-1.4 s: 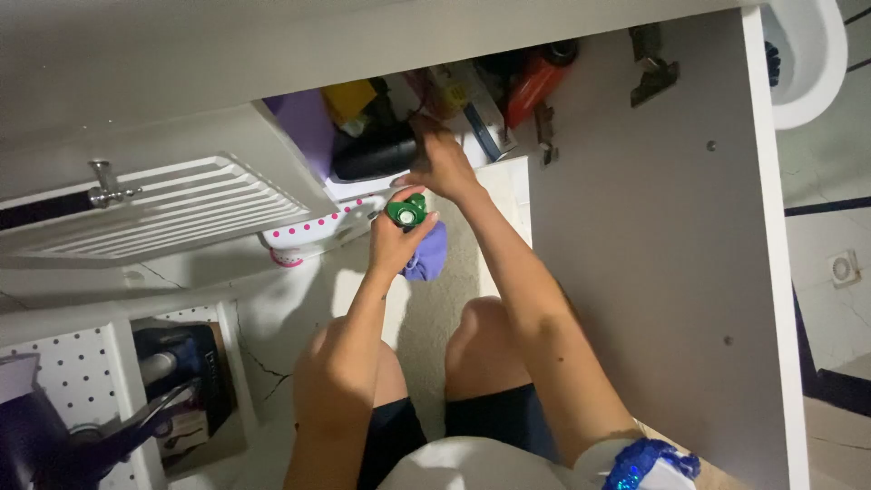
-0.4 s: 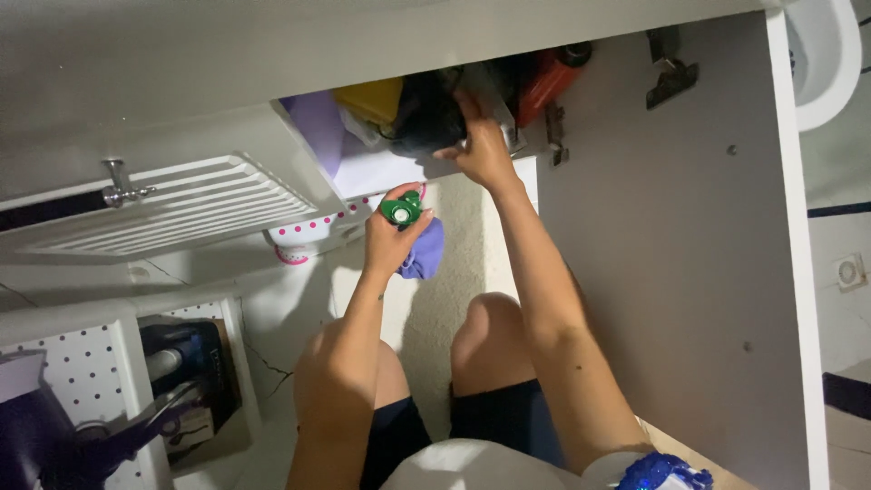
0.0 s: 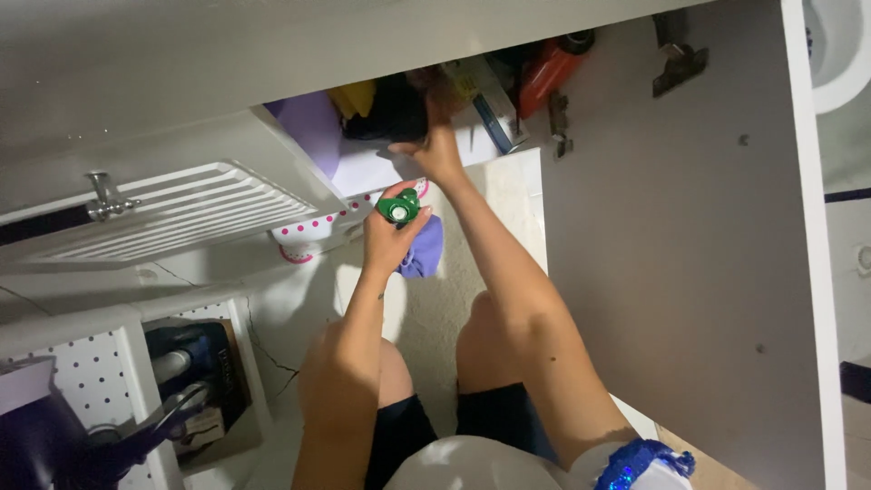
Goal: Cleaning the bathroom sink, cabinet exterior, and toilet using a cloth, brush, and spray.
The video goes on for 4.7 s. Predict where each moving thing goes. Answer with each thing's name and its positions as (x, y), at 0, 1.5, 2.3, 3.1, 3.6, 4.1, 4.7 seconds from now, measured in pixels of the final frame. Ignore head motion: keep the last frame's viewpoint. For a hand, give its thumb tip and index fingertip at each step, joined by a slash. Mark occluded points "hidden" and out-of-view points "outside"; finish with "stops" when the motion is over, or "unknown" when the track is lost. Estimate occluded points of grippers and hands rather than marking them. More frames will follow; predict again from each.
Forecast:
small green bottle: (397, 208) (386, 196) (383, 196) (413, 186) (418, 186) (411, 195) (423, 192)
purple cloth: (423, 248) (419, 236) (418, 244) (442, 227) (445, 226) (437, 233) (448, 232)
left hand: (428, 211)/(414, 185) (415, 194)/(396, 172) (411, 198)/(396, 175) (442, 190)/(428, 165) (447, 187)/(433, 164) (441, 195)/(423, 170) (452, 194)/(437, 171)
right hand: (390, 151)/(427, 88) (404, 132)/(400, 120) (387, 182)/(391, 152) (460, 78)/(472, 71) unknown

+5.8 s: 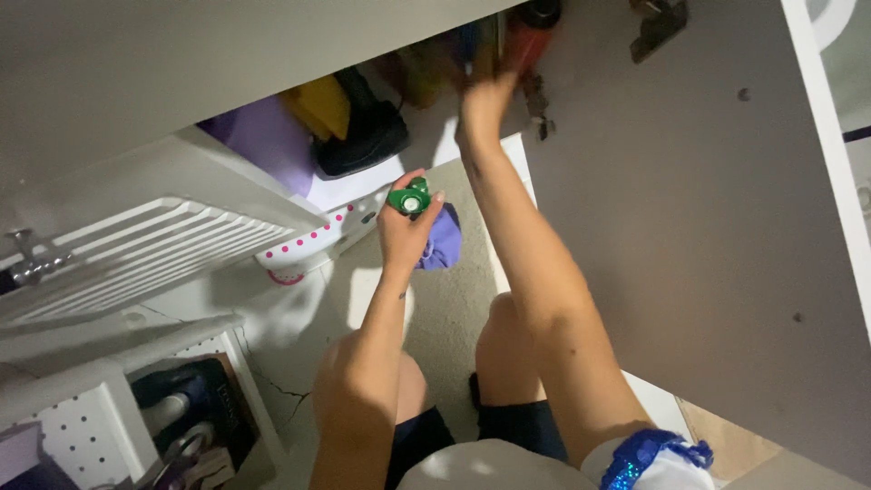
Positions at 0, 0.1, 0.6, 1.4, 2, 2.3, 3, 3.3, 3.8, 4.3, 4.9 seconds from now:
small green bottle: (410, 199) (411, 197) (406, 190) (410, 190) (404, 189) (407, 189) (407, 192) (428, 187) (451, 196) (674, 425) (780, 253)
purple cloth: (441, 238) (442, 237) (438, 228) (441, 229) (436, 228) (439, 228) (434, 240) (446, 248) (444, 260) (482, 288) (581, 354)
left hand: (441, 197)/(423, 174) (442, 196)/(424, 172) (437, 188)/(419, 164) (443, 188)/(424, 163) (435, 186)/(417, 162) (439, 188)/(421, 164) (432, 195)/(415, 165) (444, 202)/(419, 162) (464, 216)/(436, 165) (519, 260)/(499, 209) (605, 318)/(603, 283)
right hand: (484, 44)/(502, 33) (473, 11)/outside outside (395, 36)/(422, 6) (400, 65)/(428, 40) (403, 65)/(420, 58) (417, 178)/(416, 152) (423, 192)/(420, 157) (459, 167)/(441, 166) (661, 420)/(656, 407) (742, 253)/(717, 228)

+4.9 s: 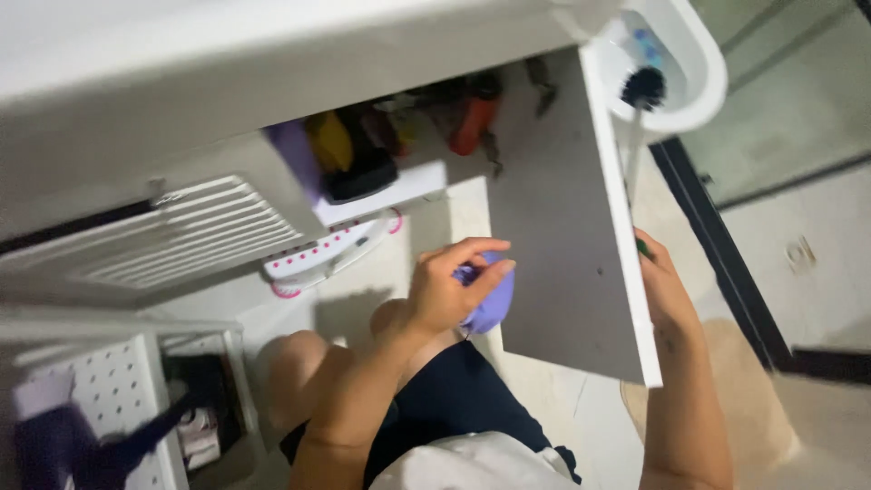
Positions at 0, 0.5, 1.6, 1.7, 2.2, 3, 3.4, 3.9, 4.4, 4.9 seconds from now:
small green bottle: (642, 249) (579, 235) (430, 157) (426, 148) (425, 147) (423, 150) (427, 148) (427, 154) (668, 73) (648, 41)
purple cloth: (489, 293) outside (383, 62) (290, 74) (28, 161) (83, 129) (266, 94) outside outside outside
white louvered cabinet door: (569, 218) (520, 214) (434, 160) (423, 156) stops
left hand: (503, 267)/(502, 245) outside (395, 89)/(419, 67) (319, 99)/(335, 84) (80, 140)/(83, 139) (166, 115)/(73, 121) (232, 144)/(222, 93) (37, 67)/outside outside (582, 31)/outside
right hand: (618, 250)/(603, 234) (574, 225)/(561, 234) (421, 121)/(422, 130) (420, 114)/(421, 129) (421, 112)/(420, 129) (420, 109)/(413, 130) (419, 107)/(416, 125) (411, 118)/(406, 130) (642, 47)/(665, 17) (631, 10)/outside

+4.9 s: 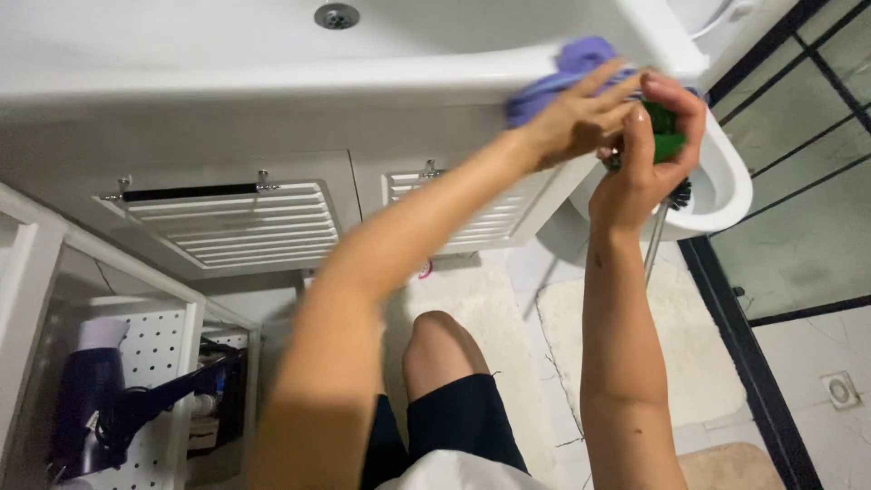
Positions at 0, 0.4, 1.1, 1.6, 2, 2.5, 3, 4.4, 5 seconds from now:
small green bottle: (653, 133) (557, 73) (492, 79) (492, 80) (523, 54) outside (72, 352) hidden hidden
purple cloth: (572, 79) (333, 92) (177, 97) (61, 99) (132, 106) (266, 143) (51, 488) (95, 60) (496, 70)
left hand: (611, 128)/(635, 103) (367, 120)/(379, 114) (261, 118)/(219, 86) (86, 87)/(82, 96) (113, 79)/(98, 84) (171, 133)/(217, 130) outside (145, 65)/(112, 59) (512, 98)/(500, 90)
right hand: (640, 110)/(655, 93) (532, 63)/(537, 43) (462, 72)/(476, 62) (463, 70)/(475, 50) (483, 46)/(492, 27) outside (10, 314)/(35, 312) (514, 113)/(490, 126) (588, 29)/(569, 42)

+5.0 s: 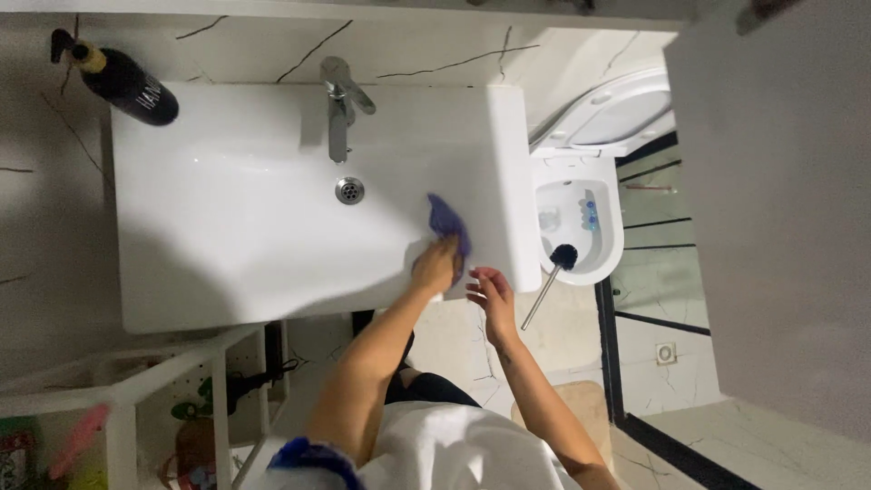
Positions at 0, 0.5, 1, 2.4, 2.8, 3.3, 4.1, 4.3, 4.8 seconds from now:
purple cloth: (448, 229) (311, 197) (349, 193) (373, 194) (371, 182) (342, 193) (360, 181) (368, 191) (343, 184)
left hand: (453, 255)/(449, 238) (329, 219)/(311, 194) (354, 197)/(349, 190) (375, 177)/(367, 179) (375, 195)/(370, 178) (322, 184)/(334, 174) (367, 189)/(349, 156) (375, 205)/(360, 165) (353, 175)/(362, 172)
right hand: (482, 275)/(475, 270) (408, 158)/(402, 150) (389, 92)/(371, 95) (387, 165)/(391, 160) (407, 156)/(403, 154) (366, 174)/(354, 169) (377, 167)/(345, 167) (383, 171)/(353, 169) (359, 179)/(357, 186)

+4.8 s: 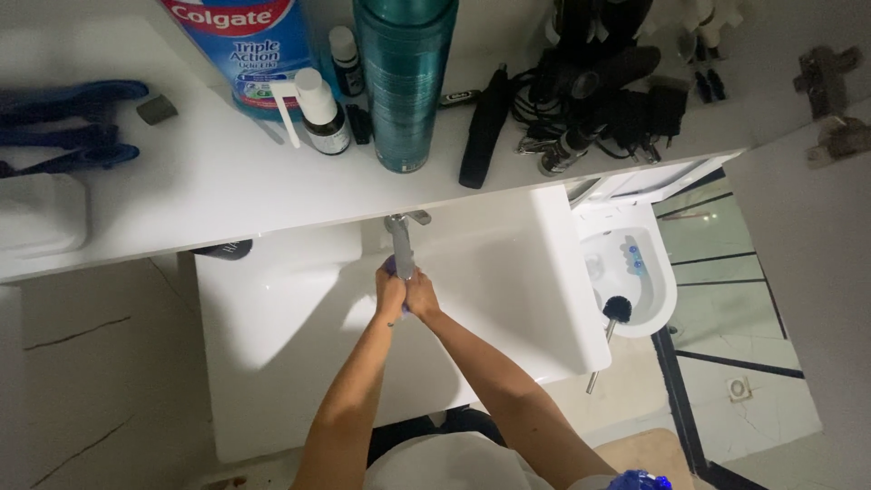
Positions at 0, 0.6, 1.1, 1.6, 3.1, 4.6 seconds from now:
purple cloth: (396, 275) (392, 301) (381, 302) (406, 206) (497, 207) (509, 197)
chrome faucet lever: (416, 216) (416, 216) (416, 216) (399, 203) (404, 215) (404, 215)
left hand: (406, 267)/(414, 263) (386, 284)/(390, 288) (370, 282)/(377, 284) (407, 202)/(398, 198) (496, 237)/(493, 209) (507, 241)/(514, 235)
right hand: (410, 268)/(406, 271) (393, 304)/(395, 306) (384, 307)/(406, 317) (416, 217)/(425, 204) (502, 232)/(509, 209) (516, 269)/(531, 239)

